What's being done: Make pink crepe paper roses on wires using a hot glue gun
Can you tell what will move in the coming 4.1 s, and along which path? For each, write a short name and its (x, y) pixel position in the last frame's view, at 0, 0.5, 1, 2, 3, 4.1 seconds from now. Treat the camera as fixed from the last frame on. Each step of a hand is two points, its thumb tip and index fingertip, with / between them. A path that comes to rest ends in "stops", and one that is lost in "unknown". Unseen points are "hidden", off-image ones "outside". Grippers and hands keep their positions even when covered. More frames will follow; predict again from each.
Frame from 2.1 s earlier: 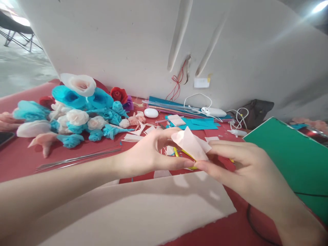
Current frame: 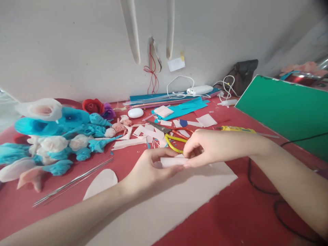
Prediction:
pink crepe paper rosebud on a wire: (173, 162) (175, 163) (174, 159) (178, 158) stops
left hand: (184, 166)/(181, 162) (184, 168)/(182, 163) (180, 162)/(181, 159) stops
right hand: (186, 166)/(198, 168) (187, 167)/(200, 168) (185, 165)/(191, 165) unknown

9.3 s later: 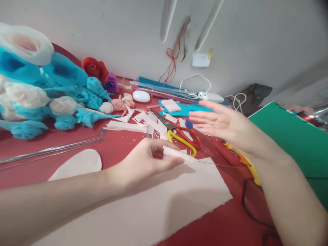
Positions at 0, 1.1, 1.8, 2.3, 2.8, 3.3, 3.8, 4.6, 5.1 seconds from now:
right hand: (200, 130)/(199, 102) (206, 126)/(208, 127) (205, 119)/(207, 121) (203, 120)/(211, 121) (203, 122)/(224, 119) (205, 124)/(203, 115) (197, 139)/(192, 137) (184, 160)/(188, 163) (184, 159)/(187, 162)

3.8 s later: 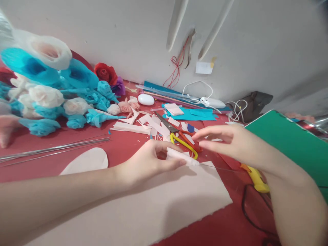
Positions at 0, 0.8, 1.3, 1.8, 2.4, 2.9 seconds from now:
yellow hot glue gun: (252, 174) hidden hidden hidden (246, 163) (249, 160)
left hand: (188, 160)/(189, 161) (190, 162)/(189, 158) (188, 161)/(189, 159) (188, 161)/(186, 158) (189, 160)/(183, 157) (188, 162)/(183, 156)
right hand: (199, 142)/(194, 140) (186, 161)/(190, 165) (187, 160)/(189, 164) (189, 166)/(193, 166) (242, 161)/(243, 160) (245, 162)/(245, 162)

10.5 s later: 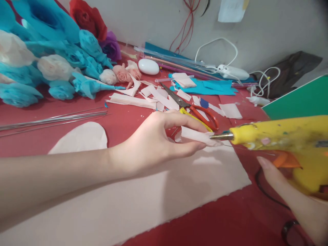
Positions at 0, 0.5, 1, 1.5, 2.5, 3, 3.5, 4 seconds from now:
yellow hot glue gun: hidden hidden hidden (283, 124) hidden hidden hidden (236, 123)

